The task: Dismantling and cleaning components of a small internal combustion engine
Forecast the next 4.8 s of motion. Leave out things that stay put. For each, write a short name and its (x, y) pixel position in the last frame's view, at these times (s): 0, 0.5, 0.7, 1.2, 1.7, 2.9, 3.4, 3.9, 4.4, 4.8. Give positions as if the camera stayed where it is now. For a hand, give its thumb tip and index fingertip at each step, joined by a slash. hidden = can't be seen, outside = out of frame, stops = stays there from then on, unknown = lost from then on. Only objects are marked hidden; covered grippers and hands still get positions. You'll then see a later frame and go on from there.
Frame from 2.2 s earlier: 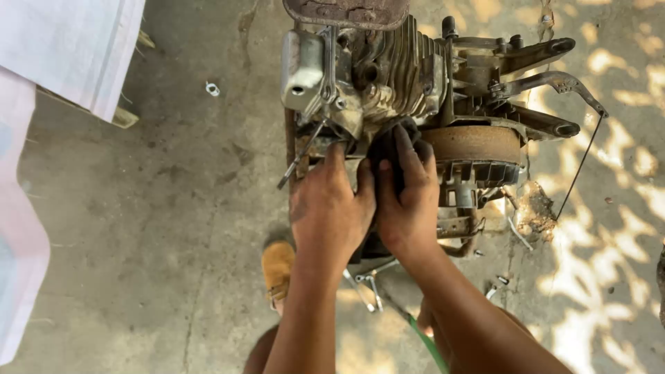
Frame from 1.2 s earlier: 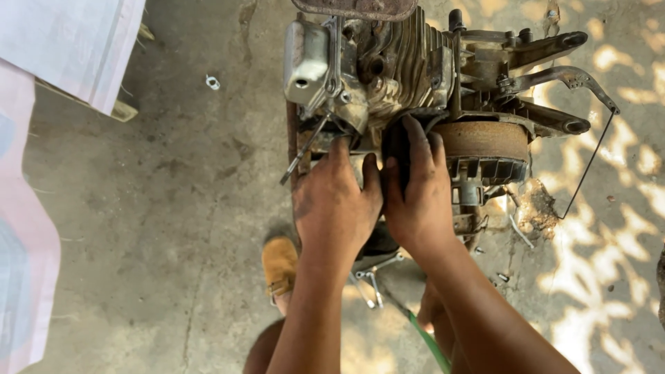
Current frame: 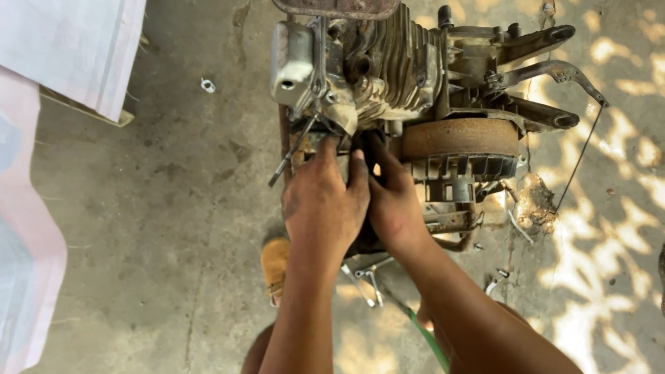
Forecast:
dark cloth rag: (370, 156) (379, 173) (385, 168) (396, 134) (402, 136) (401, 126) (396, 130) (399, 133) (397, 130) (393, 129)
left hand: (357, 161)/(336, 149) (360, 154)/(338, 141) (360, 160)/(347, 143) (372, 153)/(353, 135) (378, 156)/(357, 138) (379, 164)/(362, 133) (384, 177)/(377, 135) (374, 173)/(379, 146) (373, 176)/(379, 155) (374, 182)/(377, 158)
right hand: (359, 161)/(361, 137) (393, 154)/(394, 144) (375, 160)/(386, 137) (380, 116)/(416, 136) (391, 108)/(428, 139) (380, 115)/(415, 145) (392, 123)/(411, 150) (400, 123)/(414, 150) (386, 124)/(415, 145) (380, 122)/(412, 141)

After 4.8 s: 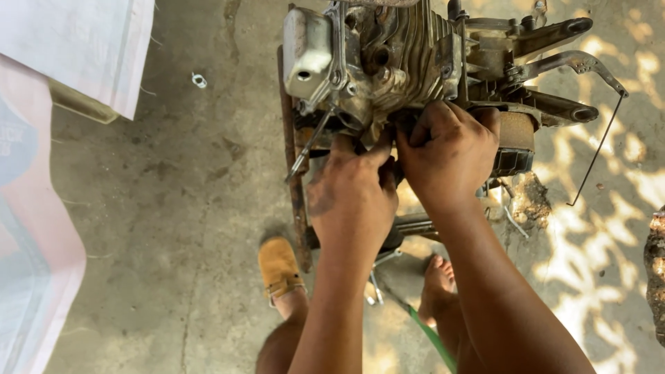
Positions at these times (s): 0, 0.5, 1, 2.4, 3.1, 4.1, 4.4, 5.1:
dark cloth rag: (403, 127) (403, 127) (400, 128) (413, 129) (401, 136) (423, 160) (429, 148) (443, 188)
small engine on metal frame: (414, 77) (410, 80) (410, 80) (420, 77) (421, 79) (430, 79) stops
left hand: (385, 181)/(388, 157) (388, 177)/(387, 155) (388, 174)/(382, 159) (391, 174)/(382, 160) (391, 171)/(380, 158) (390, 170)/(383, 156) (389, 166)/(377, 155) (410, 190)/(401, 160)
right hand: (389, 120)/(423, 139) (393, 120)/(424, 140) (381, 122)/(420, 142) (406, 125)/(428, 142) (385, 132)/(411, 138) (422, 133)/(446, 136) (432, 99)/(448, 105) (452, 141)/(453, 179)

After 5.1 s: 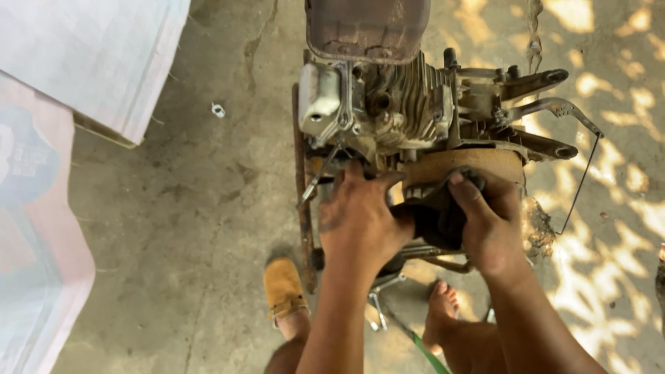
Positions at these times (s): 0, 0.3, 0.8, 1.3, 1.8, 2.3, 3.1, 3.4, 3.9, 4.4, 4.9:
dark cloth rag: (436, 213) (404, 210) (375, 222) (397, 229) (369, 162) (365, 143) (349, 135) (358, 170) (471, 177) (476, 177) (487, 165)
small engine on metal frame: (410, 121) (410, 121) (410, 121) (410, 121) (410, 121) (410, 121) (410, 121) (421, 119) (429, 123) stops
left hand: (407, 214)/(399, 187) (376, 228)/(380, 169) (378, 205)/(377, 170) (368, 200)/(366, 178) (361, 197)/(358, 178) (366, 201)/(340, 172) (371, 207)/(331, 164) (352, 196)/(313, 161) (375, 193)/(362, 170) (374, 186)/(364, 171) (330, 169)/(332, 145)
right hand: (442, 172)/(443, 205) (499, 186)/(411, 245) (379, 259)/(376, 203) (406, 244)/(427, 247) (355, 171)/(362, 162) (364, 161)/(376, 182) (351, 169)/(367, 162) (377, 194)/(383, 192) (485, 168)/(495, 181) (489, 173)/(495, 183) (504, 158)/(496, 159)

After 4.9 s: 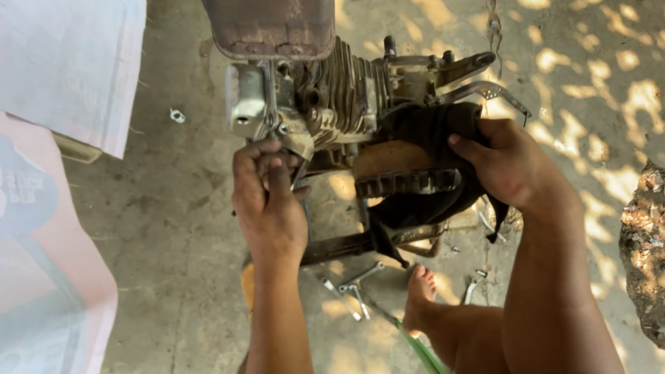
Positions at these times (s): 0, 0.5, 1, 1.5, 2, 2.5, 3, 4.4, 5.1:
dark cloth rag: (442, 151) (440, 153) (432, 156) (423, 163) (418, 162) (424, 155) (470, 135) (414, 173) (490, 186)
rusty finned flywheel: (405, 169) (405, 169) (405, 169) (405, 169) (405, 169) (405, 169) (405, 169) (388, 174) (409, 177)
left hand: (276, 169)/(276, 145) (265, 164)/(265, 147) (267, 165)/(280, 155) (309, 161)/(303, 159) (352, 178)/(324, 169) (392, 184)/(333, 163) (398, 190)/(328, 154) (357, 180)/(340, 168) (347, 169)/(332, 160)
right hand: (455, 142)/(451, 144) (454, 148)/(444, 143) (438, 149)/(448, 169) (433, 157)/(443, 174) (421, 157)/(432, 182) (428, 159)/(435, 169) (491, 126)/(483, 124) (403, 201)/(420, 157) (467, 190)/(482, 183)

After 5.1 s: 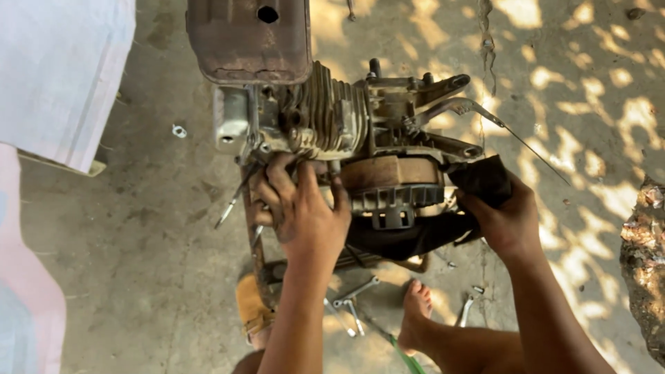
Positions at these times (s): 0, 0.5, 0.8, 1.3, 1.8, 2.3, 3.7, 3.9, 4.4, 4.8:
dark cloth rag: (473, 192) (414, 192) (436, 200) (436, 185) (421, 181) (412, 180) (413, 187) (437, 180) (496, 140) (473, 143)
rusty finned flywheel: (392, 184) (382, 188) (384, 186) (386, 183) (382, 182) (377, 185) (379, 186) (387, 185) (396, 181) (388, 181)
left hand: (333, 177)/(319, 169) (346, 181)/(322, 180) (343, 182)/(318, 182) (372, 186)/(324, 178) (381, 190)/(324, 176) (381, 194)/(324, 181) (377, 192)/(324, 183) (382, 193)/(326, 183) (360, 185)/(319, 166) (384, 203)/(368, 186)
right hand: (450, 196)/(465, 189) (393, 193)/(412, 210) (434, 200)/(448, 210) (430, 196)/(445, 207) (410, 198)/(427, 208) (399, 195)/(419, 204) (401, 200)/(428, 214) (424, 182)/(445, 206) (503, 122)/(504, 113) (491, 126)/(479, 117)

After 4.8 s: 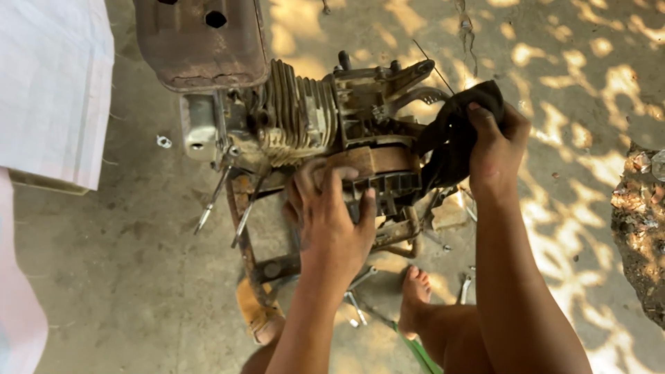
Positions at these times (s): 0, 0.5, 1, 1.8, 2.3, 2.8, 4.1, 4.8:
dark cloth rag: (459, 130) (471, 130) (471, 138) (462, 155) (460, 157) (458, 160) (306, 203) (283, 187)
small engine on metal frame: (306, 132) (319, 130) (322, 131) (319, 138) (318, 132) (316, 134) (307, 126) (307, 126)
rusty finned flywheel: (374, 173) (389, 173) (389, 173) (386, 177) (387, 173) (388, 174) (371, 171) (371, 171)
left hand: (370, 195)/(354, 179) (407, 188)/(367, 147) (403, 192)/(369, 154) (405, 197)/(365, 160) (413, 192)/(375, 157) (413, 191)/(373, 157) (321, 194)/(326, 167) (269, 203)/(252, 168)
right hand: (476, 111)/(464, 104) (463, 108)/(476, 110) (470, 105)/(494, 114) (465, 114)/(480, 136) (463, 118)/(481, 142) (462, 120)/(480, 145) (479, 106)/(494, 98) (441, 104)/(435, 82)

